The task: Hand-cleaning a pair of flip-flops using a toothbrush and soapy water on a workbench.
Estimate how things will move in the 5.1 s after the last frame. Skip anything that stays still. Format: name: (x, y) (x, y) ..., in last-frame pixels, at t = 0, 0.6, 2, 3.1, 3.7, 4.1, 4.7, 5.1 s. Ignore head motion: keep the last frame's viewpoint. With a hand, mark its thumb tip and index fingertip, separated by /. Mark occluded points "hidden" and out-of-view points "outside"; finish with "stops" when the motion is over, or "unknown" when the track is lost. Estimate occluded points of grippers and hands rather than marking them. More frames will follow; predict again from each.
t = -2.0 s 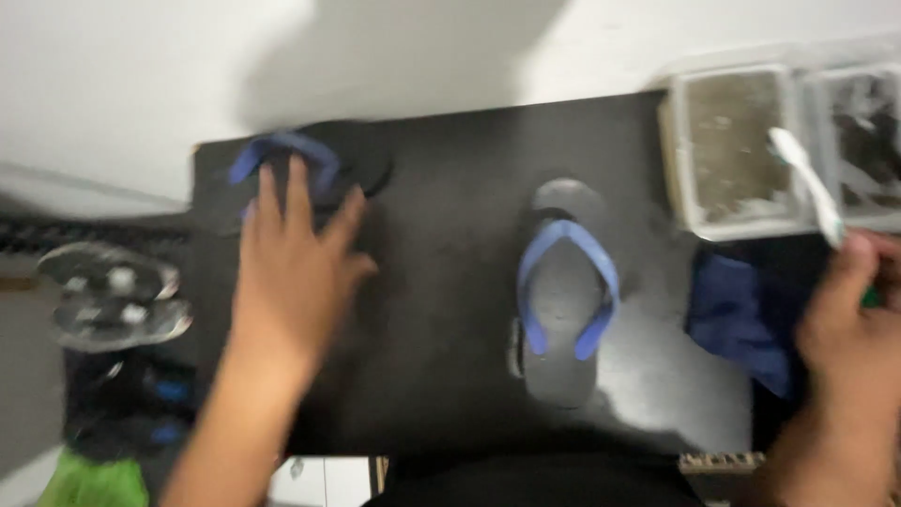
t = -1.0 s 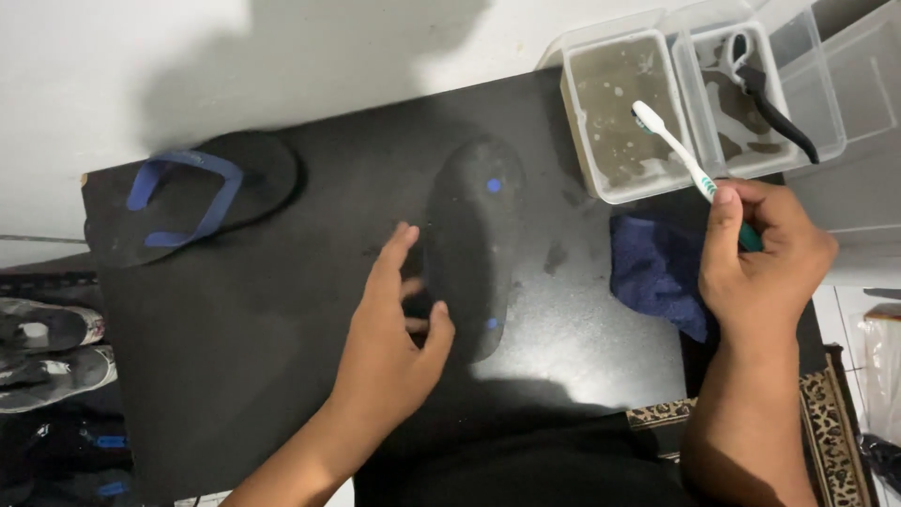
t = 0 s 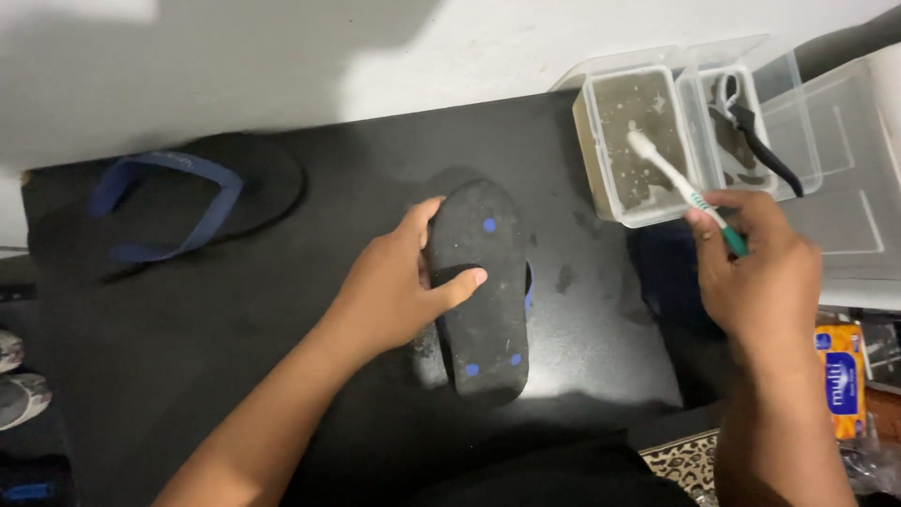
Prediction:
black flip-flop with blue strap: (481, 289) (494, 294) (497, 292) (489, 263) (465, 311) (471, 303) (468, 298) (470, 285)
white and green toothbrush: (694, 197) (677, 231) (563, 269) (781, 193) (721, 179) (703, 180) (744, 230) (720, 258)
left hand: (480, 278)/(449, 205) (493, 284)/(453, 235) (491, 283)/(444, 249) (536, 315)/(440, 198) (404, 367)/(488, 274) (528, 370)/(460, 253) (475, 284)/(500, 268) (495, 279)/(495, 256)
right hand: (701, 213)/(714, 202) (689, 256)/(686, 243) (573, 286)/(577, 281) (802, 203)/(798, 209) (729, 190)/(735, 188) (710, 188)/(719, 185) (768, 237)/(769, 241) (732, 285)/(725, 284)

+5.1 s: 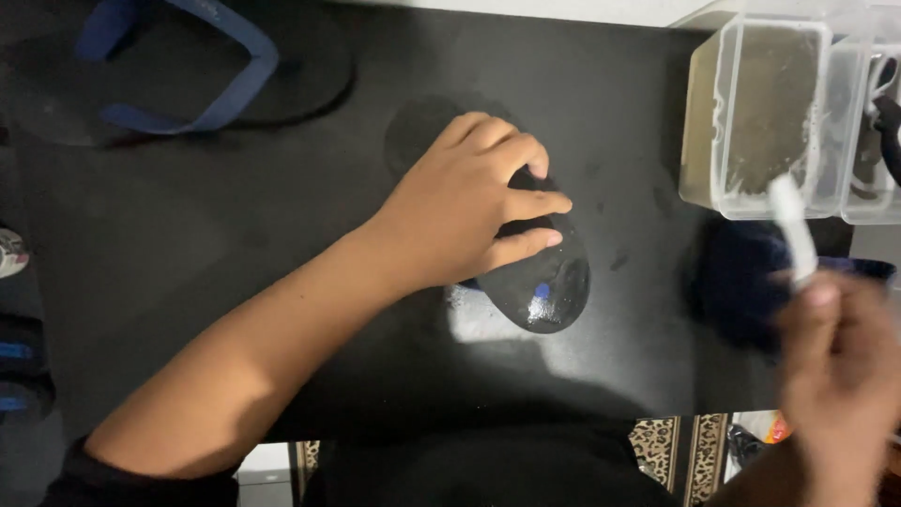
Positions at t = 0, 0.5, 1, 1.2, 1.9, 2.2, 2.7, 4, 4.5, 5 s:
black flip-flop with blue strap: (518, 237) (526, 226) (521, 228) (518, 227) (521, 223) (521, 221) (522, 221) (527, 216) (521, 218) (535, 239)
white and green toothbrush: (802, 268) (595, 332) (595, 339) (596, 340) (594, 343) (585, 345) (639, 329) (654, 299) (608, 349) (572, 330)
left hand: (556, 236)/(562, 210) (558, 224)/(561, 196) (553, 232)/(555, 205) (551, 235)/(550, 207) (555, 220)/(549, 203) (553, 220)/(549, 202) (555, 221)/(549, 204) (553, 214)/(554, 200) (556, 214)/(552, 198) (555, 188)/(546, 200)
right hand: (809, 300)/(796, 296) (603, 340)/(599, 317) (596, 349)/(594, 328) (610, 338)/(603, 322) (596, 346)/(594, 323) (587, 351)/(590, 325) (634, 338)/(633, 316) (651, 309)/(644, 295) (606, 356)/(612, 330) (596, 329)/(598, 328)

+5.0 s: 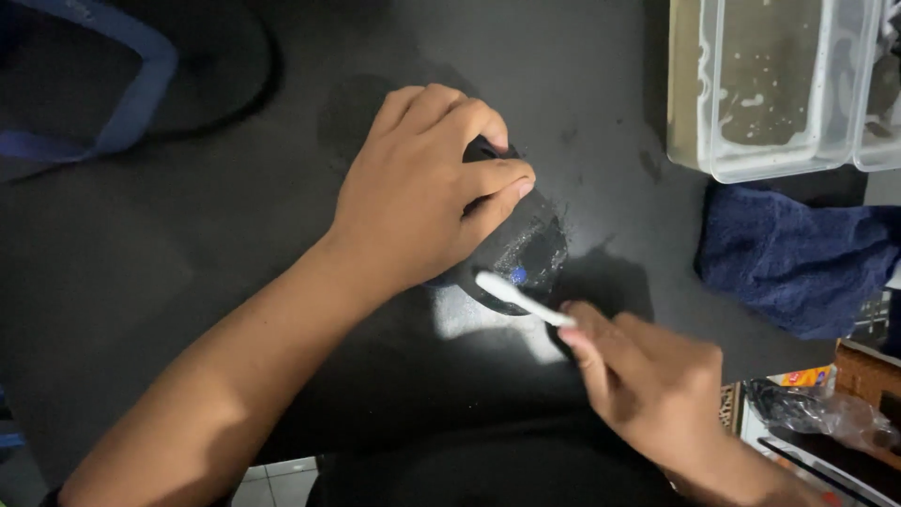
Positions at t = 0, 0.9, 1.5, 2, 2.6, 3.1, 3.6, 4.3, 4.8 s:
black flip-flop with blue strap: (507, 232) (504, 220) (506, 223) (505, 220) (503, 220) (499, 226) (487, 222) stops
white and green toothbrush: (562, 321) (596, 281) (594, 311) (584, 314) (604, 339) (593, 252) (583, 262) (571, 264) (591, 251)
left hand: (522, 174)/(514, 188) (519, 164)/(517, 174) (519, 164)/(514, 178) (516, 163)/(516, 176) (516, 161)/(518, 177) (517, 163)/(517, 172) (513, 162)/(513, 169) (503, 156)/(510, 157) (503, 153)/(508, 156)
right hand: (586, 319)/(590, 314) (592, 302)/(592, 289) (597, 317)/(594, 310) (610, 314)/(601, 306) (616, 340)/(618, 332) (600, 272)/(596, 261) (582, 287)/(595, 277) (589, 271)/(591, 262) (592, 268)/(596, 259)

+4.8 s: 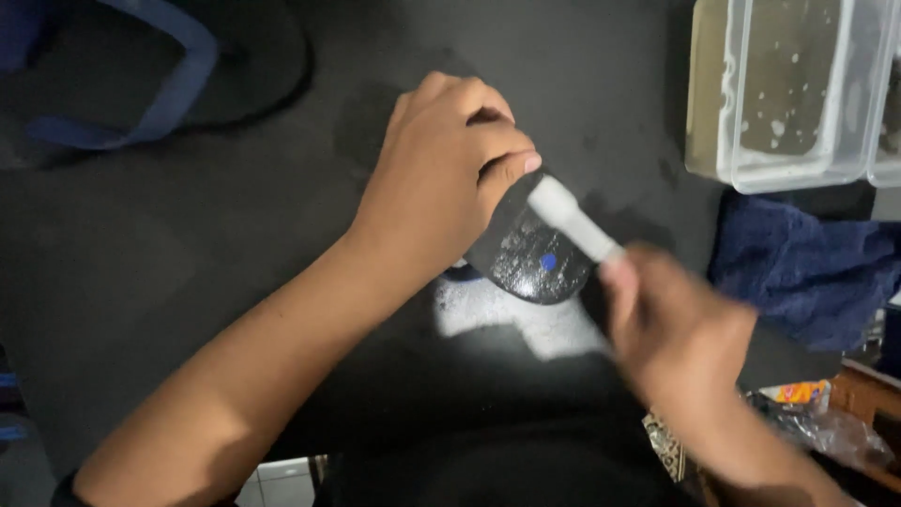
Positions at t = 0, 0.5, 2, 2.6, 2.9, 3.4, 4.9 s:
white and green toothbrush: (610, 255) (568, 295) outside outside (872, 200) (839, 142) (561, 320)
left hand: (531, 154)/(536, 157) (529, 143)/(531, 146) (521, 175)/(514, 168) (518, 176)/(510, 172) (517, 172)/(508, 172) (520, 173)/(512, 172) (536, 175)/(492, 155)
right hand: (611, 271)/(614, 263) (571, 312)/(581, 302) (864, 155)/(895, 151) (885, 115)/outside (855, 202)/(872, 207) (860, 143)/(840, 177) (582, 326)/(585, 303)

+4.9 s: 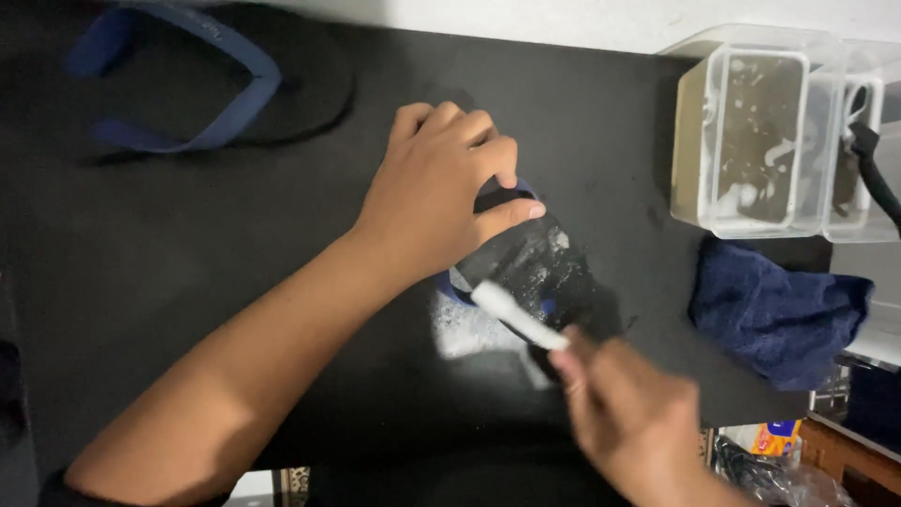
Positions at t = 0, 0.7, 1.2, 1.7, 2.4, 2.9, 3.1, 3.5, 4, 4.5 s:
white and green toothbrush: (558, 344) (605, 295) (602, 305) outside (883, 181) stops
black curved-handle brush: (876, 180) (876, 180) (876, 180) (876, 180) (876, 180) outside outside outside (839, 166) (872, 158)
right hand: (574, 352)/(578, 332) (595, 326)/(599, 307) (614, 325)/(611, 304) outside (848, 146)/(881, 135) (890, 145)/outside outside outside (787, 183)/(801, 153) (852, 171)/(863, 151)

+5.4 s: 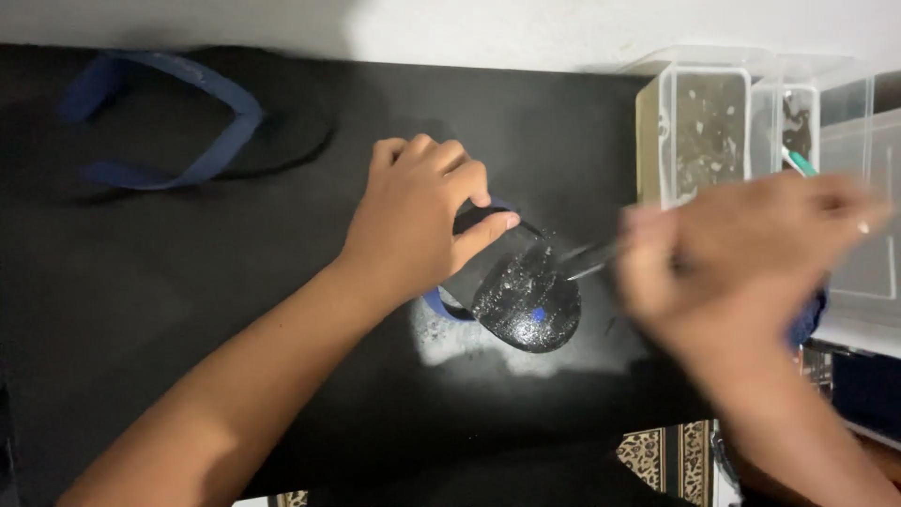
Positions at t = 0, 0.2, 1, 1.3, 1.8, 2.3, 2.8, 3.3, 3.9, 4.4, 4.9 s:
black curved-handle brush: (608, 251) (533, 255) (554, 262) (575, 263) (565, 267) (511, 318) (595, 272) (574, 333) (612, 295) (572, 273) (519, 256)
right hand: (662, 202)/(694, 274) (502, 257)/(569, 295) (593, 211)/(642, 262) (614, 254)/(620, 242) (592, 276)/(594, 269) (549, 320)/(527, 305) (616, 296)/(611, 278) (586, 356)/(587, 328) (614, 309)/(604, 296) (577, 289)/(574, 272) (556, 274)/(548, 261)

